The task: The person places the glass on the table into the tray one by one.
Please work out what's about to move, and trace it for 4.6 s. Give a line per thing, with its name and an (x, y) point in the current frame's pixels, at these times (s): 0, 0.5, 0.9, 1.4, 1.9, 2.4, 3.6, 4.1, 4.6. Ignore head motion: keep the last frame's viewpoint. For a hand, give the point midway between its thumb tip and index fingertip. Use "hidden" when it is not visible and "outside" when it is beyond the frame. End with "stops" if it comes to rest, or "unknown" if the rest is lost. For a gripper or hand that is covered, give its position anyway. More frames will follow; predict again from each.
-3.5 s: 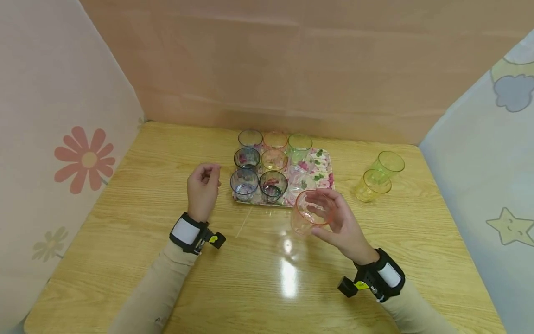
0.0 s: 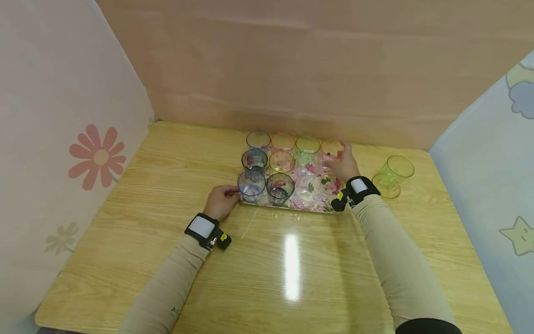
transparent yellow glass: (383, 188) (383, 188) (383, 188) (383, 188) (383, 188) (383, 188) (381, 190) (379, 187) (361, 177)
right hand: (339, 150) (340, 150) (343, 149) (353, 147) (378, 155) (414, 182) (392, 187) (390, 184) (370, 174)

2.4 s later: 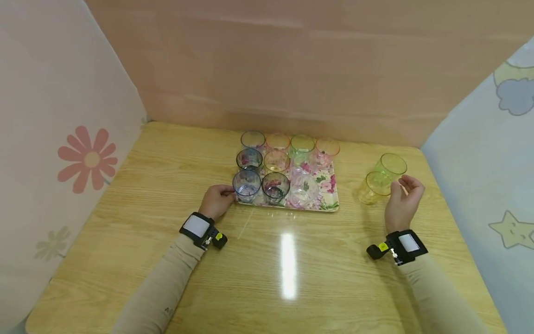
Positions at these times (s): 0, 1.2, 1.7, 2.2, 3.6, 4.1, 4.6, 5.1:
transparent yellow glass: (375, 188) (375, 187) (373, 184) (356, 175) (328, 171) stops
right hand: (408, 179) (386, 185) (384, 182) (365, 172) (335, 170) (335, 170) (341, 167) (384, 153)

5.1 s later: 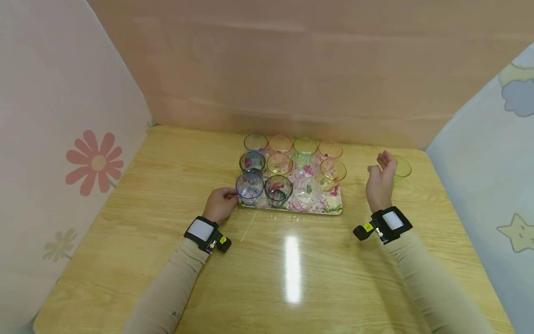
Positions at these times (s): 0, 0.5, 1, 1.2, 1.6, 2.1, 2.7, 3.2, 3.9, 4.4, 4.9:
transparent green glass: (395, 171) (395, 171) (395, 171) (395, 171) (392, 171) (391, 171) (387, 169) (366, 182) (342, 194) (337, 195) (335, 195)
right hand: (387, 156) (434, 144) (419, 165) (414, 168) (403, 167) (400, 168) (395, 167) (372, 183) (347, 197) (342, 199) (341, 200)

